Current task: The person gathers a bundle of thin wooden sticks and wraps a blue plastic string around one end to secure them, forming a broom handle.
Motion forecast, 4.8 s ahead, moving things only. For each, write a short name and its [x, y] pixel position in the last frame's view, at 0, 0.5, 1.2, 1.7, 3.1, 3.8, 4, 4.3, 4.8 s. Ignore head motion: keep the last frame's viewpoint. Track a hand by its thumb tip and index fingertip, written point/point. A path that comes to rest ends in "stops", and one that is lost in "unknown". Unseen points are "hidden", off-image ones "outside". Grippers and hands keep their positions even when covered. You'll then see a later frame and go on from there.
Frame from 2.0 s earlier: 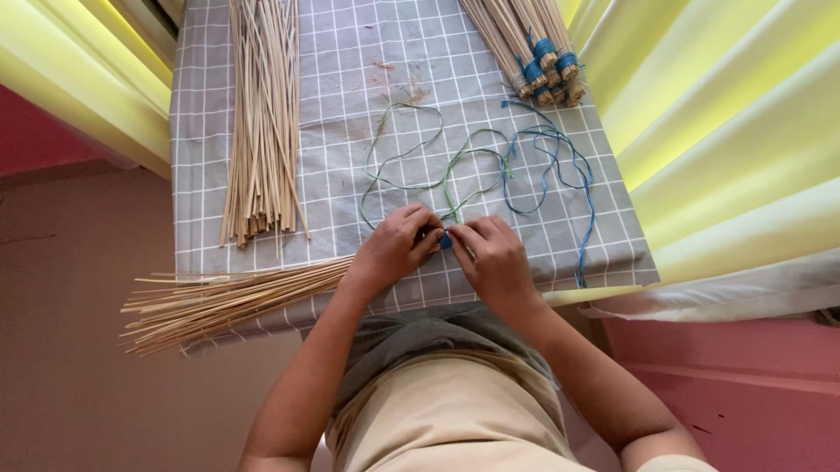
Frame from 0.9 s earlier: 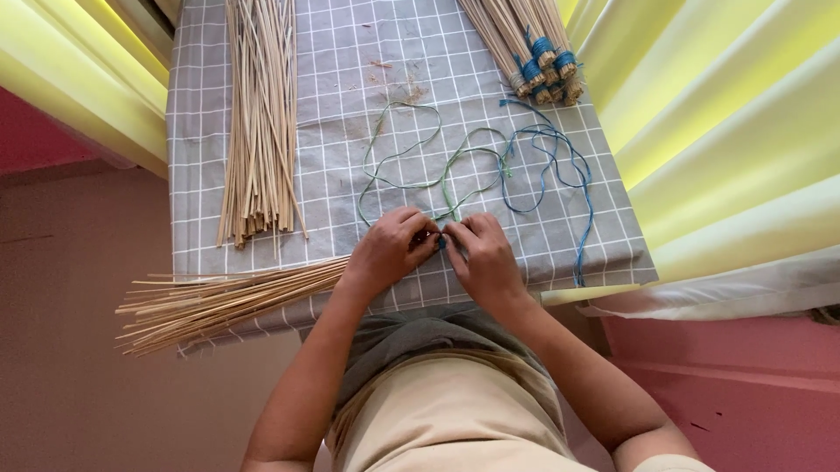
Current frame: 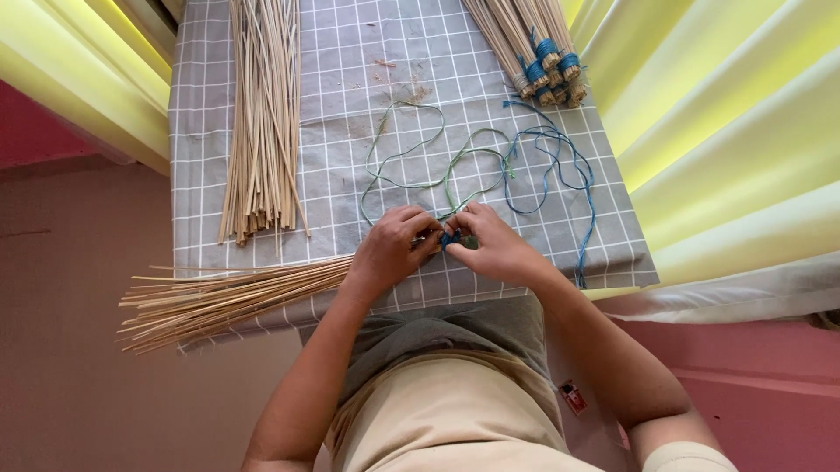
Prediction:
stick bundle tied with blue string: [295, 283] [295, 283] [295, 282] [295, 282] [295, 281] [293, 280] [292, 281] [284, 282] [242, 289]
right hand: [445, 250]/[451, 242] [441, 241]/[456, 238] [442, 241]/[450, 242] [455, 250]/[457, 254] [460, 254]/[456, 248] [450, 248]/[458, 251] stops

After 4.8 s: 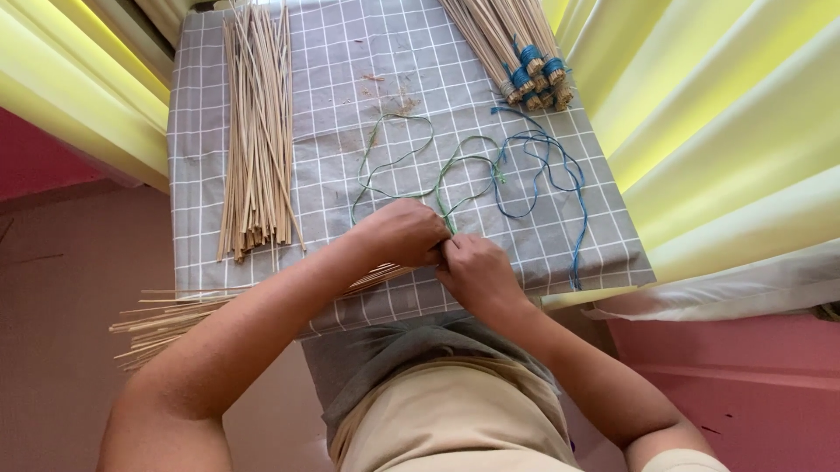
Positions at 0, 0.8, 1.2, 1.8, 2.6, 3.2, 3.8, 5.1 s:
stick bundle tied with blue string: [236, 304] [286, 295] [283, 291] [334, 150] outside outside [456, 1] [456, 1]
left hand: [438, 257]/[426, 250] [411, 284]/[398, 253] [379, 285]/[391, 269] [424, 252]/[445, 256] [409, 254]/[406, 232] [402, 242]/[397, 214] [316, 195]/[300, 191] [347, 204]/[346, 198]
right hand: [441, 264]/[454, 262] [451, 266]/[461, 271] [505, 220]/[490, 230] [474, 279]/[450, 290] outside [555, 10]/[569, 11] [487, 139]/[481, 124] [352, 231]/[356, 225]

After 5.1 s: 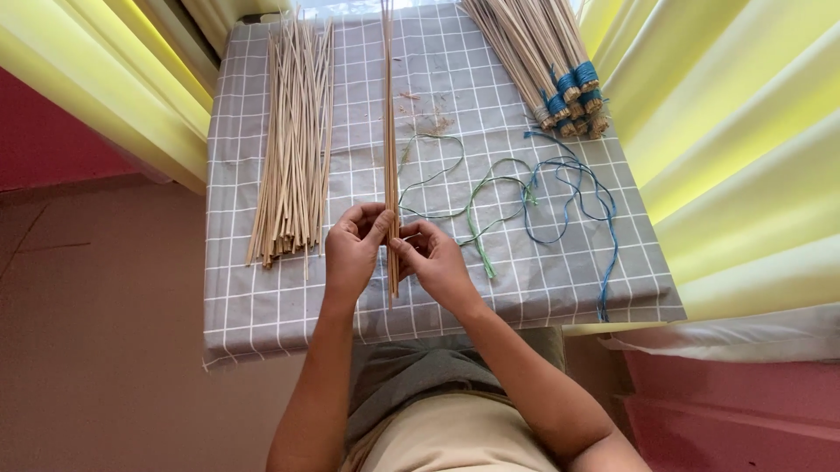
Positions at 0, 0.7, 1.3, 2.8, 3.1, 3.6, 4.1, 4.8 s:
untied bunch of thin wooden sticks: [390, 151] [379, 155] [398, 160] [417, 155] [407, 153] [412, 154] [404, 153] [416, 152]
left hand: [390, 212]/[388, 207] [399, 216]/[397, 209] [413, 223]/[409, 214] [327, 210]/[303, 205] [319, 210]/[306, 215] [330, 207]/[327, 207] [393, 239]/[389, 233] [408, 247]/[407, 243]
right hand: [392, 238]/[395, 233] [445, 229]/[439, 230] [420, 248]/[425, 252] [437, 238]/[429, 252] [433, 240]/[424, 253] [430, 236]/[419, 246] [401, 212]/[396, 226] [404, 227]/[406, 222]

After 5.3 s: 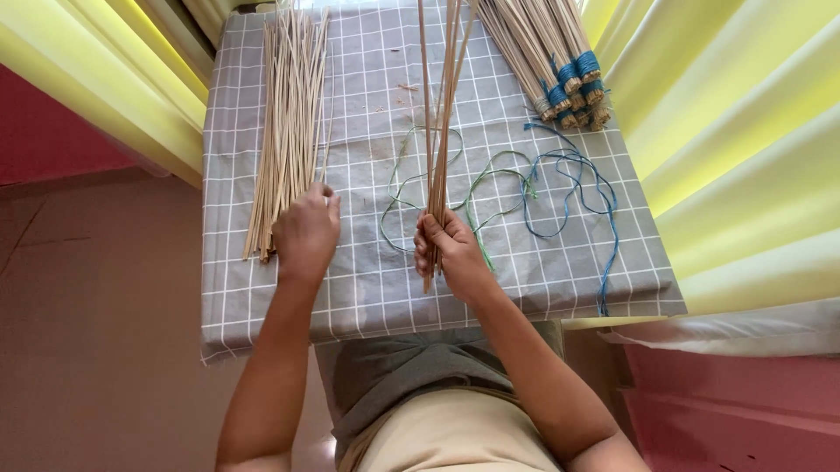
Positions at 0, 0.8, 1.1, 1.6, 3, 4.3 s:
untied bunch of thin wooden sticks: [441, 142] [416, 141] [430, 143] stops
left hand: [334, 197]/[327, 200] [399, 205]/[401, 203] [313, 169]/[307, 172] [303, 168]/[297, 172] [315, 172]/[300, 180] [404, 200]/[405, 198]
right hand: [425, 212]/[418, 223] [406, 215]/[403, 226] [419, 217]/[416, 234] [424, 225]/[415, 233] [424, 229]/[417, 242] [419, 225]/[413, 240]

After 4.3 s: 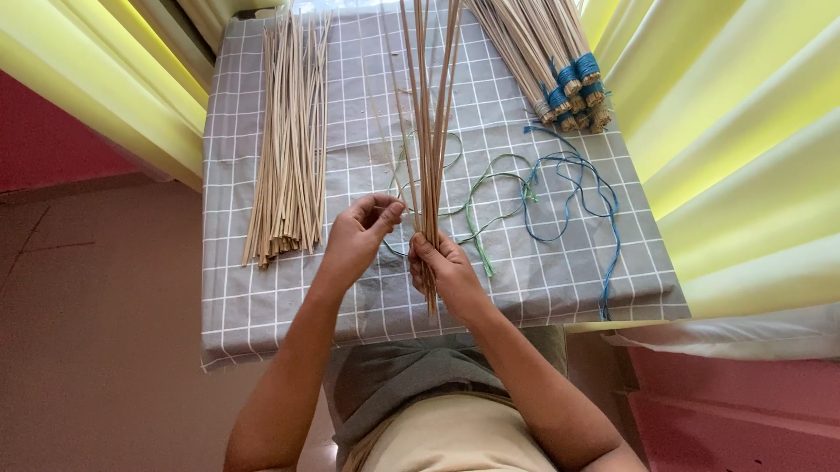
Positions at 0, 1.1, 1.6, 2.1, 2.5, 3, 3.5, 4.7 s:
left hand: [402, 206]/[403, 204] [352, 200]/[355, 207] [358, 201]/[351, 206] [318, 201]/[309, 208] [397, 241]/[398, 239] [312, 198]/[296, 202] [317, 191]/[323, 204] [338, 203]/[334, 214]
right hand: [417, 230]/[411, 246] [420, 233]/[406, 239] [416, 233]/[411, 251] [426, 233]/[416, 239] [421, 221]/[405, 227] [419, 229]/[411, 250] [425, 227]/[414, 242] [425, 223]/[412, 235]

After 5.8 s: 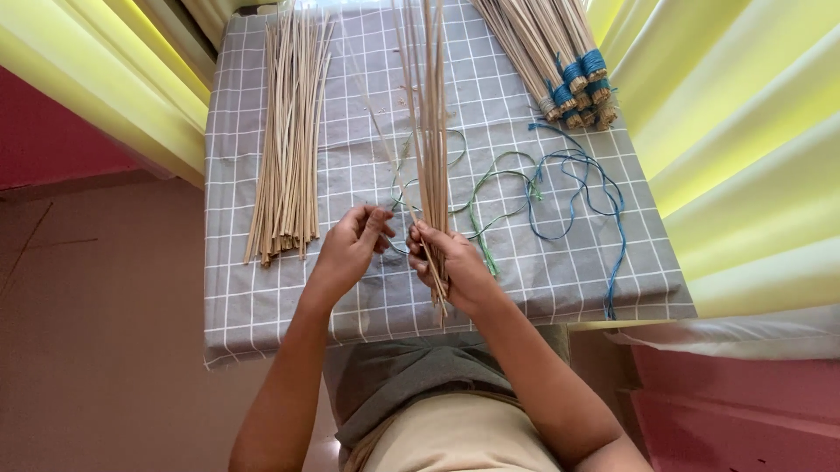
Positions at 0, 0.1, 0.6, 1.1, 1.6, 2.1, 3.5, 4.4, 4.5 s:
untied bunch of thin wooden sticks: [432, 157] [410, 165] [254, 153] [277, 150] [280, 152] [355, 138] [431, 143] [439, 145] [439, 143]
left hand: [380, 209]/[389, 216] [380, 193]/[401, 192] [279, 151]/[302, 190] [333, 181]/[366, 216] [360, 200]/[389, 241] [412, 190]/[423, 230] [366, 189]/[363, 189] [321, 178]/[304, 179] [317, 180]/[298, 181]
right hand: [418, 220]/[411, 233] [408, 238]/[403, 252] [434, 267]/[411, 272] [453, 238]/[423, 253] [454, 241]/[428, 258] [406, 271]/[411, 276] [426, 221]/[419, 234] [418, 229]/[417, 249] [417, 232]/[412, 249]

